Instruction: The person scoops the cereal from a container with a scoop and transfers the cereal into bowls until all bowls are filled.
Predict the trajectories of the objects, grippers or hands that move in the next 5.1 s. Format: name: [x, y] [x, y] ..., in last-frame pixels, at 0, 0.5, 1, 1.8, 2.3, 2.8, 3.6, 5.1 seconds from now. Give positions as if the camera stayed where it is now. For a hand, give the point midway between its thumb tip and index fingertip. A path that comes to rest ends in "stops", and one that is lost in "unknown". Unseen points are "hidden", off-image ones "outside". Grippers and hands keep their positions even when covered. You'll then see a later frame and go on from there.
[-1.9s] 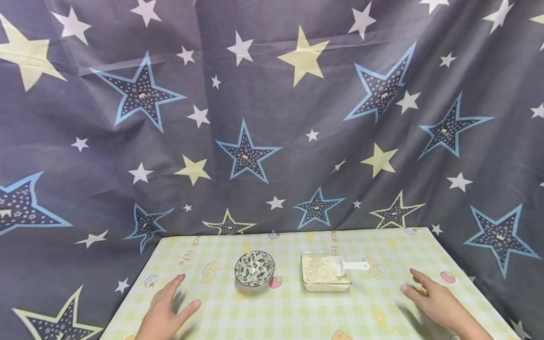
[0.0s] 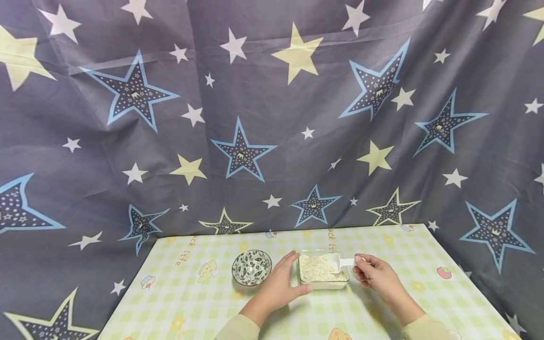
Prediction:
white plastic scoop: [340, 263] [339, 260] [340, 260] [338, 259] [338, 261] [340, 261] [342, 258] [340, 249]

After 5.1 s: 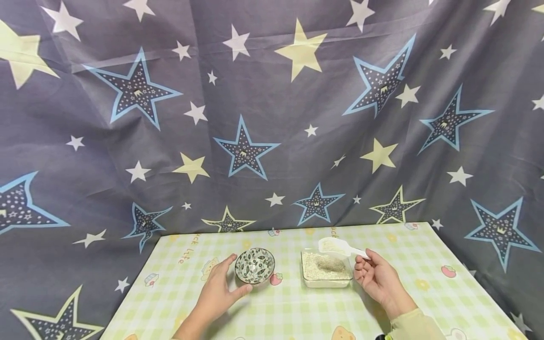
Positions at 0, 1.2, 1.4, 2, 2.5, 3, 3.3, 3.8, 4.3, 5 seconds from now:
white plastic scoop: [343, 247] [331, 243] [326, 243] [315, 243] [310, 244] [305, 246] [301, 247] [293, 251] [287, 253] [281, 257]
right hand: [356, 250] [344, 243] [338, 242] [327, 242] [324, 241] [319, 243] [314, 245] [304, 246] [297, 248] [289, 249]

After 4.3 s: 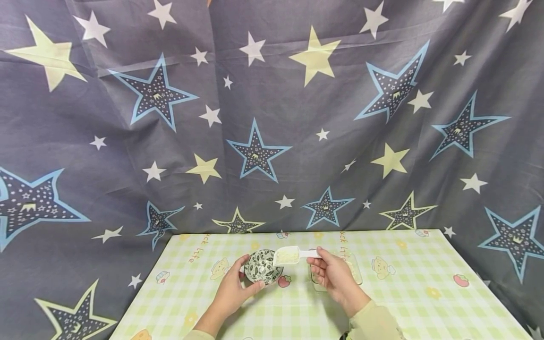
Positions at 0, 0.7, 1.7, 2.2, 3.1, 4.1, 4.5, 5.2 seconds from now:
white plastic scoop: [297, 255] [290, 259] [288, 263] [276, 270] [279, 267] [303, 256] [316, 255] [341, 252]
left hand: [250, 267] [250, 267] [250, 267] [250, 266] [250, 267] [253, 264] [269, 265] [298, 269]
right hand: [306, 250] [298, 251] [285, 258] [272, 279] [277, 270] [312, 251] [325, 250] [351, 246]

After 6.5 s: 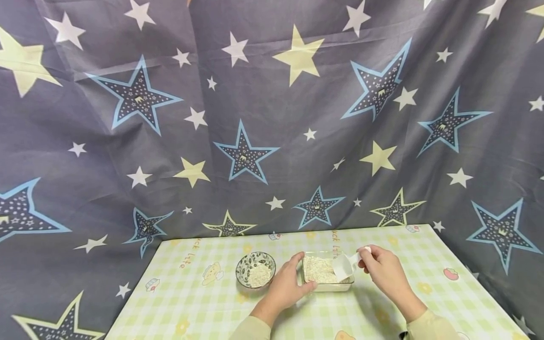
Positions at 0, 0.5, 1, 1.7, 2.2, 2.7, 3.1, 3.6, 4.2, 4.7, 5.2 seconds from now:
white plastic scoop: [348, 263] [346, 266] [342, 267] [342, 267] [346, 260] [346, 256] [347, 252] [334, 247] [307, 245] [292, 247] [281, 249]
left hand: [304, 265] [302, 265] [302, 264] [302, 264] [302, 264] [302, 262] [276, 258] [238, 266] stops
right hand: [351, 250] [353, 256] [349, 260] [351, 263] [358, 260] [359, 258] [360, 254] [346, 247] [318, 243] [302, 243] [290, 244]

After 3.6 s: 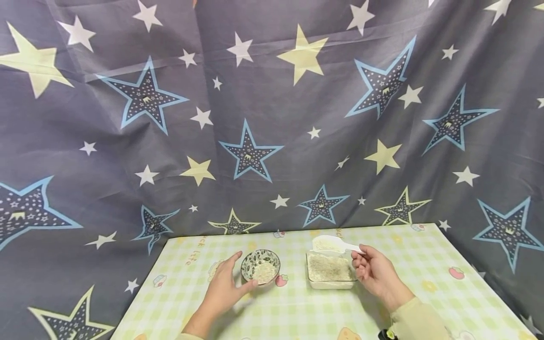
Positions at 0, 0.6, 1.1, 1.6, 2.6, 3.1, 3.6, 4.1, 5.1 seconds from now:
white plastic scoop: [337, 246] [311, 243] [296, 245] [285, 247] [276, 248] [276, 249] [276, 249] [275, 250] [274, 256]
right hand: [350, 245] [322, 241] [306, 241] [294, 241] [283, 240] [280, 241] [279, 241] [271, 252] [271, 255]

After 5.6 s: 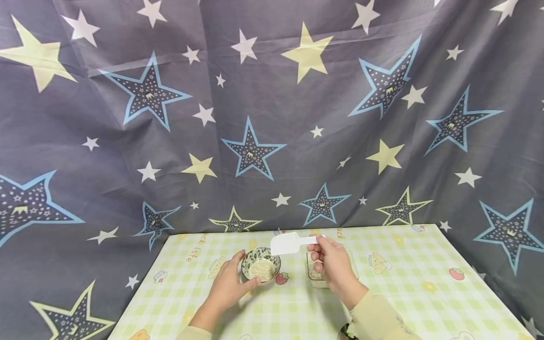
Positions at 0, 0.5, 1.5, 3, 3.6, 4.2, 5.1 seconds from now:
white plastic scoop: [296, 243] [348, 238] [354, 255] [350, 262] [349, 264] [352, 259] [352, 253]
left hand: [247, 263] [272, 259] [308, 260] stops
right hand: [306, 236] [361, 233] [351, 247] [355, 253] [357, 258] [364, 258] [364, 253]

